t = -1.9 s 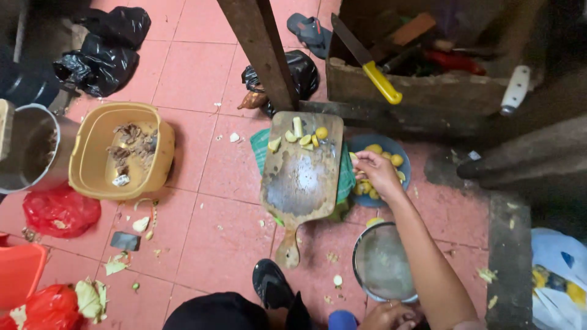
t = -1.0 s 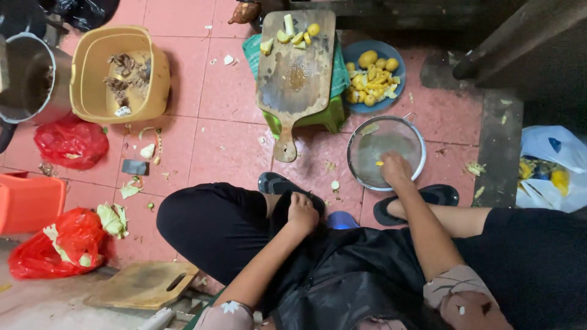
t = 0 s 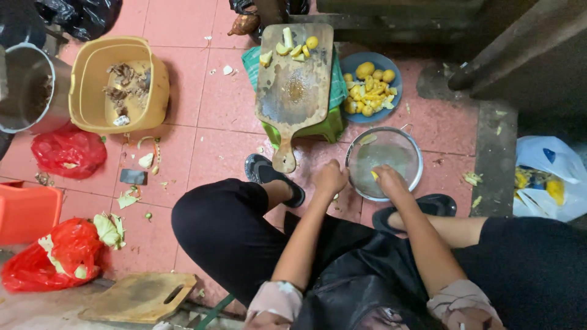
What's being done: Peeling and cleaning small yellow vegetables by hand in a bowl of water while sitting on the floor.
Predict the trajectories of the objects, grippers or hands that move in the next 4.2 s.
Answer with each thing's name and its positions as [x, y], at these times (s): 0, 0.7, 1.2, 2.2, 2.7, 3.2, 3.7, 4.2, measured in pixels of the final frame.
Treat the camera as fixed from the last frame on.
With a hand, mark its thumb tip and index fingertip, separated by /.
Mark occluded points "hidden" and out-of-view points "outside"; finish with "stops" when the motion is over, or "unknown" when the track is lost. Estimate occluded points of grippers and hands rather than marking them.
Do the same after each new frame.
yellow citrus wedge: [375, 175] [373, 178] [372, 179] [375, 188] [370, 182] [372, 181] hidden hidden
left hand: [347, 173]/[339, 172] [359, 186]/[355, 186] [355, 187]/[351, 186] [353, 185]/[350, 187] stops
right hand: [379, 177]/[372, 173] [377, 179]/[376, 178] [378, 176]/[369, 174] [375, 187]/[372, 188] [373, 184]/[372, 184] [373, 181]/[373, 181] [363, 185]/[362, 183] [362, 189]/[361, 189]

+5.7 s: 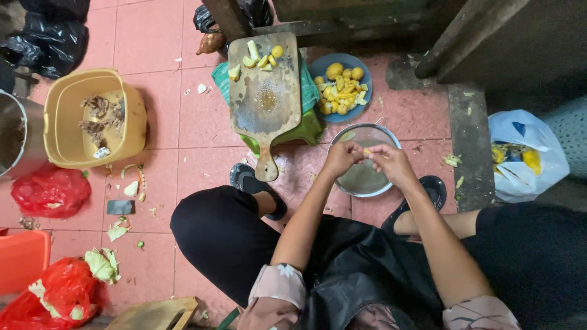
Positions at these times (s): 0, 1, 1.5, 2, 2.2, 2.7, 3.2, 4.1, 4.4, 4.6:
yellow citrus wedge: [367, 153] [368, 152] [368, 152] [342, 103] [296, 83] hidden hidden hidden hidden hidden
yellow citrus wedge: [272, 60] [272, 60] [272, 60] [272, 60] [272, 60] [280, 82] [352, 175] [340, 185] [342, 181] [347, 182]
left hand: [363, 157]/[364, 155] [364, 159]/[367, 162] [362, 159]/[360, 160] [363, 194]/[360, 192] [363, 200]/[360, 196] [360, 178]/[359, 173] [324, 166]/[319, 170] [324, 179]/[323, 180] stops
right hand: [371, 158]/[369, 150] [374, 160]/[374, 160] [376, 161]/[375, 160] [333, 117]/[333, 116] [299, 98]/[300, 97] [267, 79]/[266, 74] [350, 178]/[347, 169] [339, 181]/[341, 183] [342, 180]/[343, 182] [345, 180]/[341, 179]

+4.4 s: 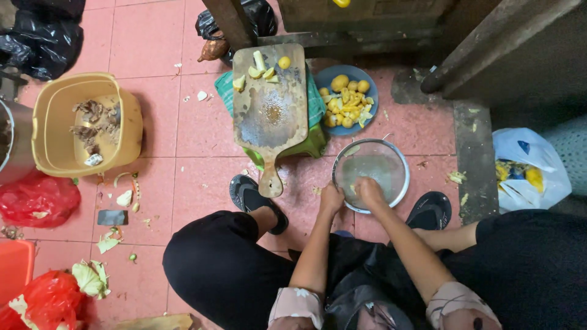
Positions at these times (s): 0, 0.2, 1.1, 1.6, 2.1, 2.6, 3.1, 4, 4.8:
yellow citrus wedge: [353, 188] [359, 189] [351, 195] [355, 192] [354, 193] [352, 190] [354, 179] [362, 180] [368, 165]
left hand: [339, 188]/[337, 188] [341, 188]/[337, 188] [339, 190]/[337, 190] [339, 188]/[336, 187] [340, 188]/[337, 187] [340, 188]/[337, 187] [340, 189]/[336, 187] [358, 183]/[358, 183] [371, 165]/[366, 164]
right hand: [357, 188]/[357, 191] [360, 189]/[357, 188] [353, 191]/[352, 193] [360, 194]/[353, 192] [355, 191]/[357, 193] [355, 188]/[356, 189] [359, 177]/[359, 179] [366, 182]/[365, 183] [375, 168]/[374, 165]

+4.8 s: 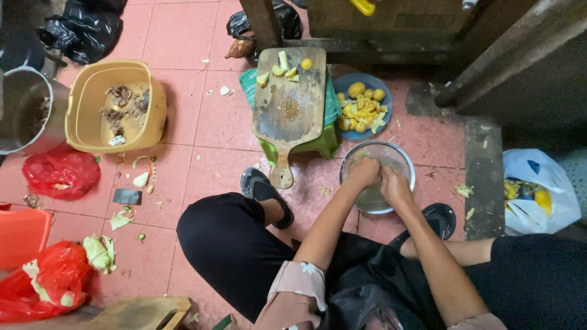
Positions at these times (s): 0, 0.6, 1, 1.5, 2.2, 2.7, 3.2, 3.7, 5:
yellow citrus wedge: [376, 175] [383, 162] [382, 167] hidden hidden [377, 147] hidden hidden hidden
yellow-green citrus wedge: [291, 72] [291, 72] [291, 72] [291, 72] [291, 72] [291, 72] [277, 69] [368, 111] [354, 187]
left hand: [378, 174]/[373, 172] [381, 165]/[383, 161] [376, 168]/[378, 167] [380, 169]/[379, 168] [386, 164]/[382, 163] [361, 181]/[359, 176] [374, 176]/[372, 165] [340, 152]/[337, 148] [342, 184]/[340, 187]
right hand: [382, 177]/[381, 173] [392, 167]/[387, 162] [386, 173]/[384, 169] [388, 170]/[388, 169] [389, 164]/[387, 159] [384, 152]/[386, 149] [284, 78]/[288, 71] [362, 119]/[366, 114] [356, 191]/[358, 188]

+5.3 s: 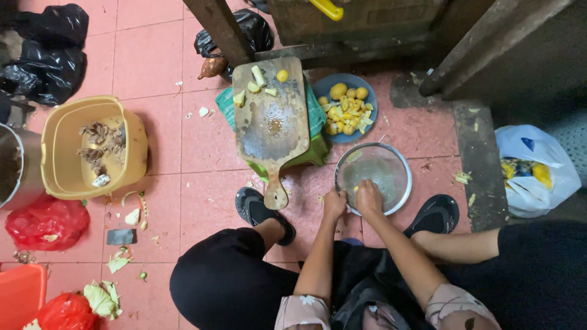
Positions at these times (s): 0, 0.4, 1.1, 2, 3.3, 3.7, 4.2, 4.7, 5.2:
yellow-green citrus wedge: [357, 189] [359, 194] [354, 190] [376, 178] [381, 169] [384, 173] [388, 177] stops
left hand: [343, 191]/[341, 194] [343, 191]/[340, 194] [342, 192]/[340, 194] [332, 187]/[330, 190] [376, 167]/[374, 167] [373, 169]/[374, 172] [380, 178]/[378, 179] [387, 176]/[380, 176] [387, 175]/[381, 176]
right hand: [359, 192]/[362, 188] [362, 197]/[358, 192] [359, 194]/[357, 191] [372, 181]/[382, 184] [387, 175]/[382, 169] [389, 178]/[386, 175] [394, 179]/[389, 174] [397, 178]/[388, 168] [398, 175]/[391, 171]

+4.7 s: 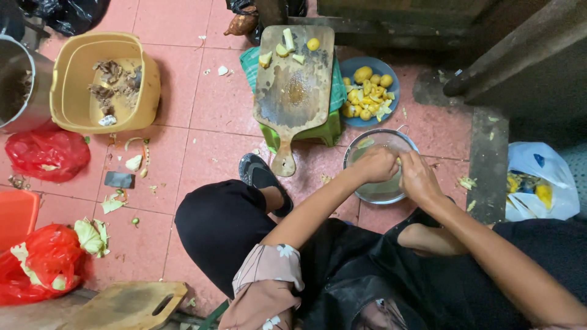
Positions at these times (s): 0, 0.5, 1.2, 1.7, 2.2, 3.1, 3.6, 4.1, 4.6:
right hand: [406, 167]/[399, 156] [406, 166]/[400, 160] [402, 165]/[402, 167] [407, 167]/[403, 162] [391, 170]/[398, 166] [399, 161]/[397, 162] stops

